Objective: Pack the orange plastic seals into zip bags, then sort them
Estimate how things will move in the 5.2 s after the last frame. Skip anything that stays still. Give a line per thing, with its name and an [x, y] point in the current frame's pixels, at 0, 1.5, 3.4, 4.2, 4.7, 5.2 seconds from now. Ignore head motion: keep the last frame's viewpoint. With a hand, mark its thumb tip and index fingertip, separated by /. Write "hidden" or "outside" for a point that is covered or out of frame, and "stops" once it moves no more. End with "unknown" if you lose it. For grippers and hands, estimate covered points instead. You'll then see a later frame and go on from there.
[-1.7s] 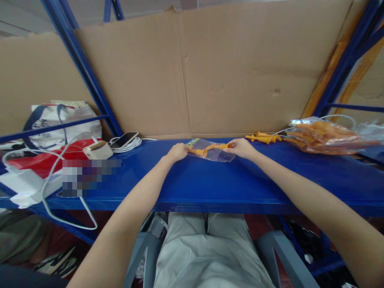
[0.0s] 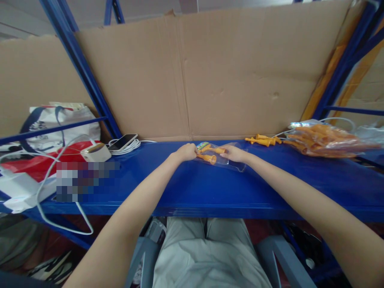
clear zip bag with colorful edge: [218, 156] [207, 149] [201, 151] [201, 152] [205, 158] [208, 156]
orange plastic seal: [206, 158] [196, 154] [193, 156] [192, 156] [190, 160] [196, 160]
orange plastic seal: [214, 149] [198, 146] [197, 150] [197, 149] [199, 152] [202, 152]
orange plastic seal: [256, 141] hidden hidden [224, 152] [220, 150] [218, 149]
left hand: [196, 155]/[198, 157] [187, 149]/[188, 149] [193, 149]/[196, 146] [193, 150]/[196, 147] [196, 149]/[198, 152] [201, 151]/[205, 151]
right hand: [220, 153]/[214, 150] [246, 136]/[243, 133] unknown

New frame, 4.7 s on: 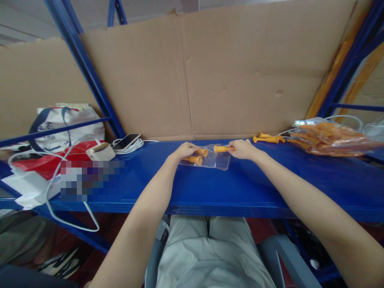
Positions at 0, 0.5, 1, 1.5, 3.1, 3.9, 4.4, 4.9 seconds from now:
orange plastic seal: [193, 159] [198, 160] [201, 159] hidden [205, 159] stops
orange plastic seal: [223, 149] [220, 147] [219, 147] [216, 150] [218, 150] [213, 146] stops
right hand: [230, 149]/[227, 150] [229, 148]/[226, 149] [228, 149]/[226, 149] [221, 151]/[217, 151] [225, 154]/[228, 151] [224, 150]/[223, 148] [216, 152]/[212, 147] [225, 146]/[221, 143]

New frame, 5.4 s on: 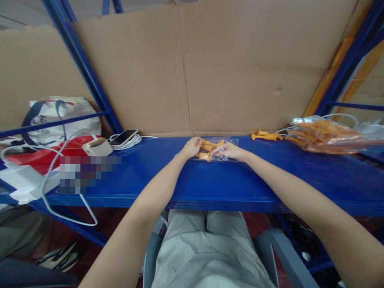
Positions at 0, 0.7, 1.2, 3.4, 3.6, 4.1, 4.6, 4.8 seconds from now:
orange plastic seal: [262, 137] [262, 137] [262, 137] [251, 140] [250, 140] [246, 136] [229, 143] [223, 147]
left hand: [199, 141]/[202, 139] [198, 146]/[199, 147] [197, 146]/[198, 147] [194, 147]/[195, 148] [194, 147]/[195, 149] [194, 148]/[196, 147] stops
right hand: [214, 155]/[209, 155] [220, 148]/[216, 147] [218, 150]/[213, 148] [252, 141]/[246, 141] [253, 143]/[247, 141] [248, 138]/[243, 133] [232, 145]/[223, 142] [228, 149]/[218, 148]

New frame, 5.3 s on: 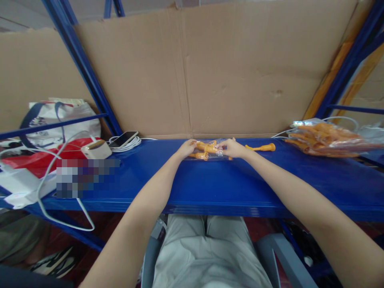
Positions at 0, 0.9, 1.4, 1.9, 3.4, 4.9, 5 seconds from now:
clear zip bag with colorful edge: [208, 150] [209, 150] [209, 149] hidden [209, 149] [216, 150] [215, 150]
orange plastic seal: [264, 148] [264, 148] [264, 148] [264, 148] [227, 144] [218, 147] [218, 147]
right hand: [218, 151]/[214, 152] [223, 149]/[225, 153] [217, 154]/[224, 156] [249, 138]/[248, 141] [232, 151]/[228, 148] [223, 146]/[223, 146] [223, 147]/[225, 148]

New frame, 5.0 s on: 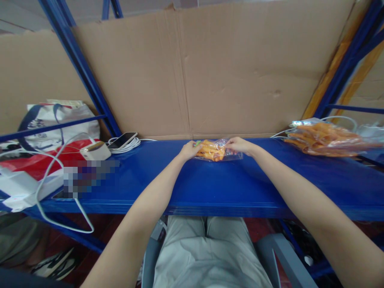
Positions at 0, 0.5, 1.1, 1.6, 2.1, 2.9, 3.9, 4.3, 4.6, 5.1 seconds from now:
clear zip bag with colorful edge: [215, 150] [212, 150] [212, 150] [209, 151] [210, 150] [213, 159] [209, 164] [210, 166] [209, 165] [207, 165]
left hand: [201, 146]/[197, 145] [195, 141]/[196, 147] [196, 144]/[198, 141] [198, 147]/[203, 140] [199, 143]/[203, 143] [192, 143]/[195, 150] [196, 148]/[194, 148] [189, 152]/[194, 152] [188, 151]/[192, 154] [190, 147]/[194, 150]
right hand: [223, 148]/[225, 149] [218, 150]/[219, 147] [224, 142]/[223, 145] [227, 146]/[228, 149] [224, 138]/[234, 153] [229, 144]/[227, 146] [222, 150]/[220, 147] [222, 150]/[224, 149] [225, 149]/[224, 152] [213, 150]/[225, 154]

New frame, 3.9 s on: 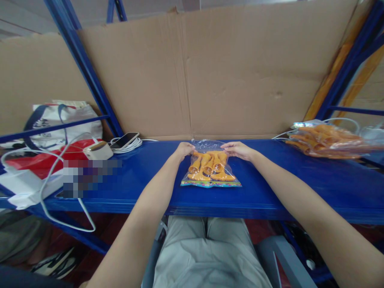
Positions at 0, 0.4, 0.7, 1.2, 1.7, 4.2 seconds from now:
left hand: [197, 148]/[195, 149] [190, 153]/[195, 152] [189, 152]/[194, 155] [191, 148]/[196, 151] [197, 143]/[202, 147] [194, 144]/[197, 140]
right hand: [224, 151]/[221, 148] [223, 152]/[225, 150] [226, 150]/[225, 153] [214, 151]/[227, 155] [215, 152]/[217, 155] unknown

